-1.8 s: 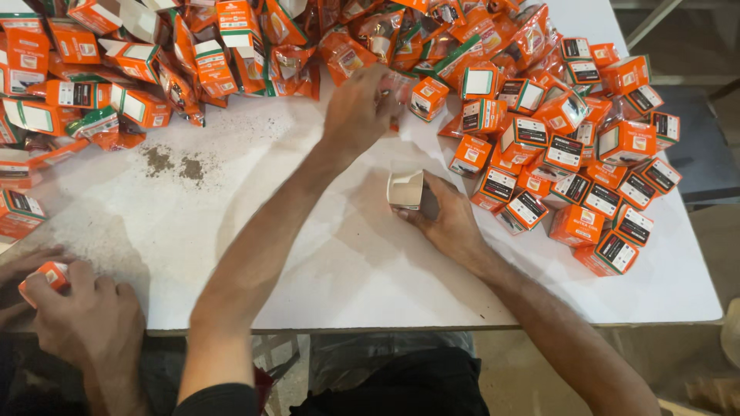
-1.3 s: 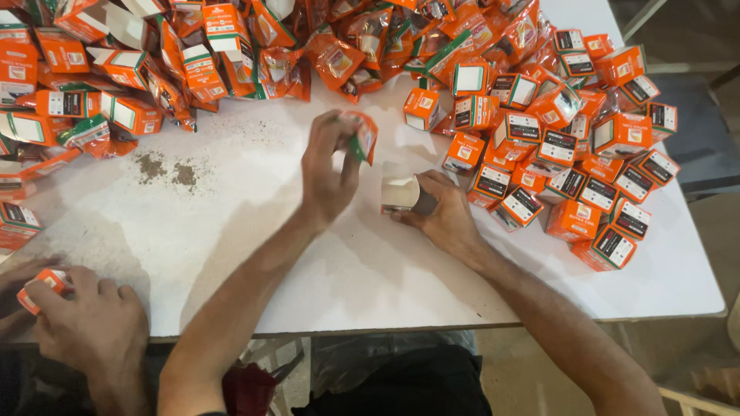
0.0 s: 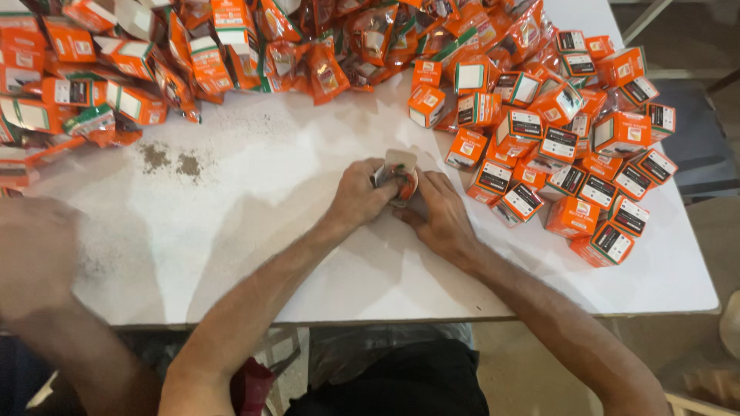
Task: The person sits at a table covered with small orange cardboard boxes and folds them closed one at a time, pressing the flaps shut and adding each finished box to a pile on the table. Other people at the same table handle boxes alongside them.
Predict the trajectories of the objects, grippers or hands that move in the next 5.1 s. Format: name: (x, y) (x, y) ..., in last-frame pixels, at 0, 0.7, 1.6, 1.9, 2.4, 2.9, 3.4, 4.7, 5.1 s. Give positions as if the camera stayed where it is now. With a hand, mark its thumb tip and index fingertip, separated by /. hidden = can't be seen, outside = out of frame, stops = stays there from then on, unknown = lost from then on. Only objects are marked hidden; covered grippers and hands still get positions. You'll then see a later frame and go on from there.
small orange cardboard box: (398, 179) (395, 181) (396, 189) (397, 189) (392, 186) (538, 91) stops
small orange cardboard box: hidden hidden hidden hidden hidden (300, 43) (402, 178) (397, 181) (392, 183)
orange and clear plastic packet: (326, 72) (326, 72) (326, 72) (326, 72) (326, 72) (326, 72) (347, 76) (398, 191) (389, 186)
left hand: (397, 181)/(396, 169) (388, 171)/(396, 173) (393, 203)/(397, 187) (393, 209)/(395, 196) (377, 208)/(379, 180) (301, 62)/(305, 52) (350, 101)/(341, 50) (402, 194)/(403, 184) (390, 189)/(379, 169)
right hand: (397, 216)/(411, 169) (403, 214)/(402, 175) (400, 209)/(421, 184) (400, 213)/(419, 183) (405, 199)/(412, 164) (388, 192)/(418, 131) (392, 201)/(410, 159) (395, 216)/(399, 180) (392, 216)/(399, 180)

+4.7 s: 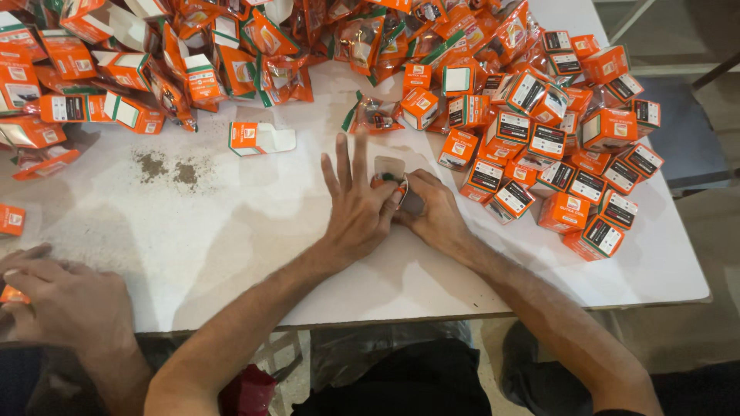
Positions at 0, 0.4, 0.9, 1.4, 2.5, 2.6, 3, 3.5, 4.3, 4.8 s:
small orange cardboard box: (392, 183) (387, 184) (379, 184) (383, 182) (393, 196) (391, 197) (491, 70) (486, 86) stops
small orange cardboard box: hidden hidden hidden hidden hidden hidden hidden outside (376, 185) (377, 184)
orange and clear plastic packet: hidden hidden hidden hidden hidden hidden hidden (339, 72) (344, 72) (313, 119)
small orange cardboard box: hidden hidden hidden hidden hidden hidden hidden hidden (310, 16) (329, 72)
left hand: (398, 195)/(398, 184) (386, 190)/(374, 171) (380, 186)/(374, 181) (374, 180)/(377, 178) (381, 219)/(384, 207) (382, 216)/(385, 198) (356, 168)/(352, 146) outside (331, 77)/(336, 48) (325, 120)/(313, 106)
right hand: (391, 216)/(394, 181) (388, 216)/(394, 181) (391, 214)/(396, 171) (396, 217)/(389, 180) (388, 219)/(395, 168) (384, 217)/(386, 163) (434, 142)/(450, 102) (378, 213)/(374, 172) (366, 214)/(380, 178) (380, 212)/(389, 173)

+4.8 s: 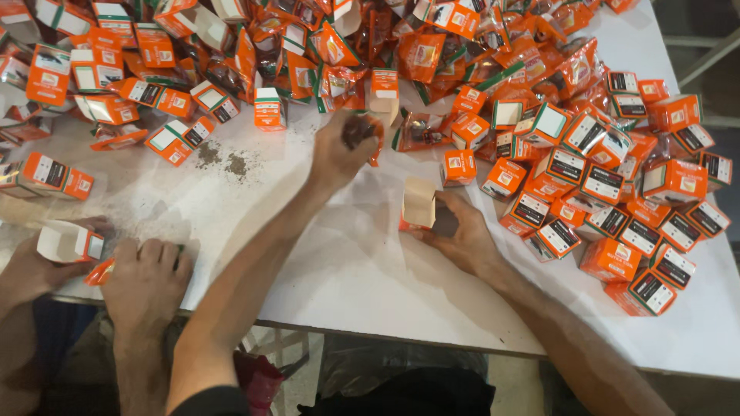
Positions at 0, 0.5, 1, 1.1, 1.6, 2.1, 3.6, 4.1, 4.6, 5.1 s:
small orange cardboard box: (417, 206) (427, 213) (418, 208) (417, 203) (416, 206) (415, 214) (524, 166) stops
orange and clear plastic packet: (364, 134) (422, 201) (417, 209) (419, 208) hidden hidden hidden hidden hidden hidden
small orange cardboard box: (384, 92) (384, 92) (384, 92) (384, 92) (384, 92) (384, 92) (450, 191) (434, 210) (439, 214) (435, 208)
orange and clear plastic packet: (419, 131) (419, 131) (419, 131) (419, 131) (419, 131) (419, 131) (419, 131) (422, 138) (436, 209) (431, 208)
left hand: (376, 137)/(366, 122) (418, 229)/(430, 194) (420, 206)/(401, 170) (418, 204)/(413, 180) (411, 201)/(415, 199) (410, 231)/(417, 210) (440, 166)/(442, 155) (425, 149)/(419, 131) (421, 221)/(439, 200) (430, 205)/(421, 184)
right hand: (415, 233)/(430, 196) (418, 236)/(425, 202) (415, 236)/(436, 192) (417, 235)/(439, 191) (420, 236)/(424, 208) (422, 235)/(441, 205) (430, 218)/(466, 169) (429, 233)/(437, 198) (425, 234)/(434, 193) (423, 232)/(435, 196)

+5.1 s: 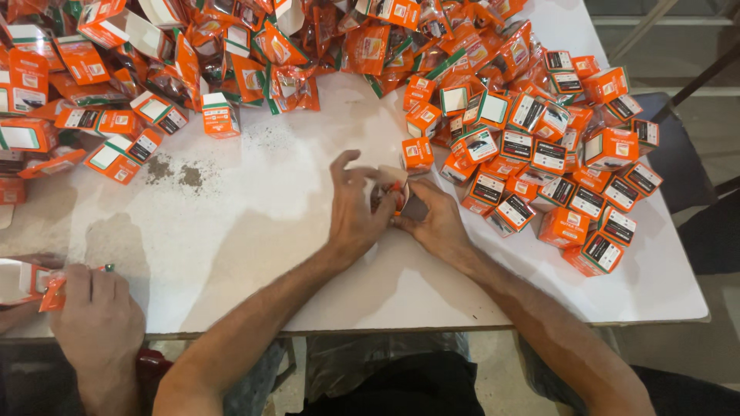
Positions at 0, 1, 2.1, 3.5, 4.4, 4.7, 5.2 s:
orange and clear plastic packet: hidden hidden hidden hidden (368, 199) (390, 203) (387, 200)
left hand: (391, 194)/(381, 175) (378, 187)/(384, 187) (385, 225)/(387, 214) (368, 178)/(377, 163) (377, 217)/(361, 204) (376, 213)/(392, 191) (392, 198)/(394, 195)
right hand: (388, 222)/(396, 185) (392, 222)/(397, 191) (392, 222)/(403, 182) (380, 200)/(400, 153) (388, 228)/(391, 197) (385, 224)/(385, 187) (384, 224)/(392, 183)

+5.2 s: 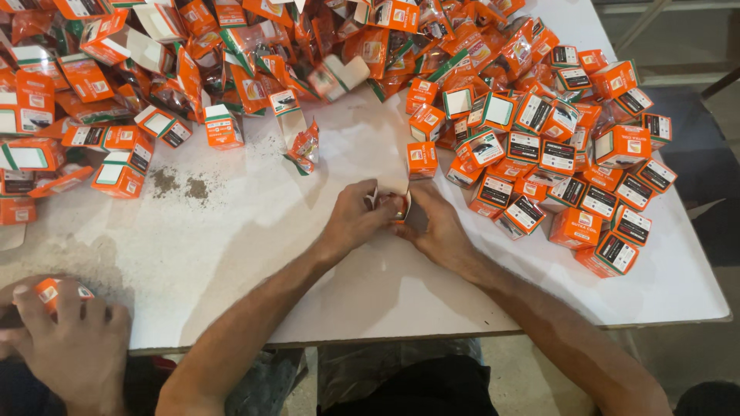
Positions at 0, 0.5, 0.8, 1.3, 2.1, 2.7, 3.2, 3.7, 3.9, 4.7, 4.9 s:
small orange cardboard box: (392, 201) (392, 207) (392, 200) (392, 204) (522, 90) (578, 145) stops
small orange cardboard box: (339, 76) (339, 76) (339, 76) (339, 76) (339, 76) (396, 181) (392, 197) (400, 204) (399, 206) (387, 204) (386, 205)
orange and clear plastic packet: (304, 148) (304, 148) (304, 148) (304, 148) (304, 148) (304, 148) (340, 177) (390, 200) (390, 200) (382, 201) hidden
left hand: (398, 202)/(400, 199) (377, 196)/(389, 193) (388, 202)/(391, 179) (388, 221)/(387, 206) (355, 148)/(347, 117) (353, 184)/(347, 167) (338, 193)/(346, 170) (380, 219)/(393, 193) (390, 205)/(389, 192) (373, 198)/(378, 196) (379, 190)/(378, 194)
right hand: (391, 229)/(398, 188) (395, 229)/(395, 199) (393, 227)/(399, 200) (394, 225)/(411, 194) (419, 176)/(446, 142) (395, 214)/(410, 169) (403, 220)/(403, 181) (403, 225)/(400, 185) (401, 228)/(397, 188) (400, 226)/(391, 200) (399, 226)/(390, 203)

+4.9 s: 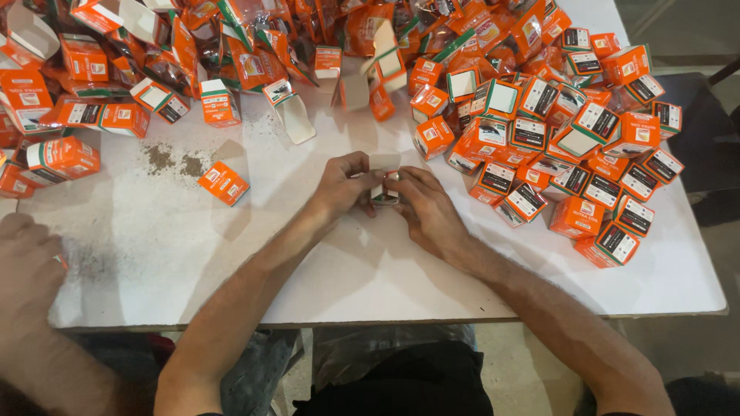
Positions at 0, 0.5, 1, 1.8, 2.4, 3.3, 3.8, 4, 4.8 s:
small orange cardboard box: (384, 185) (388, 192) (389, 191) (387, 192) (421, 78) hidden hidden hidden hidden
small orange cardboard box: hidden (341, 116) (341, 116) (341, 116) (349, 117) (378, 187) (390, 199) (389, 194) (382, 184)
orange and clear plastic packet: hidden hidden hidden hidden hidden (257, 49) (381, 190) (384, 189) (385, 181)
left hand: (379, 172)/(378, 176) (384, 211)/(388, 188) (383, 203)/(388, 191) (379, 212)/(392, 196) (328, 134)/(336, 102) (284, 107)/(284, 69) (384, 212)/(382, 190) (380, 207)/(389, 180) (391, 187)/(380, 174)
right hand: (397, 210)/(389, 186) (400, 209)/(409, 174) (398, 210)/(400, 177) (396, 215)/(391, 199) (399, 184)/(406, 141) (381, 211)/(391, 175) (388, 216)/(390, 181) (393, 213)/(392, 175) (390, 211)/(392, 171)

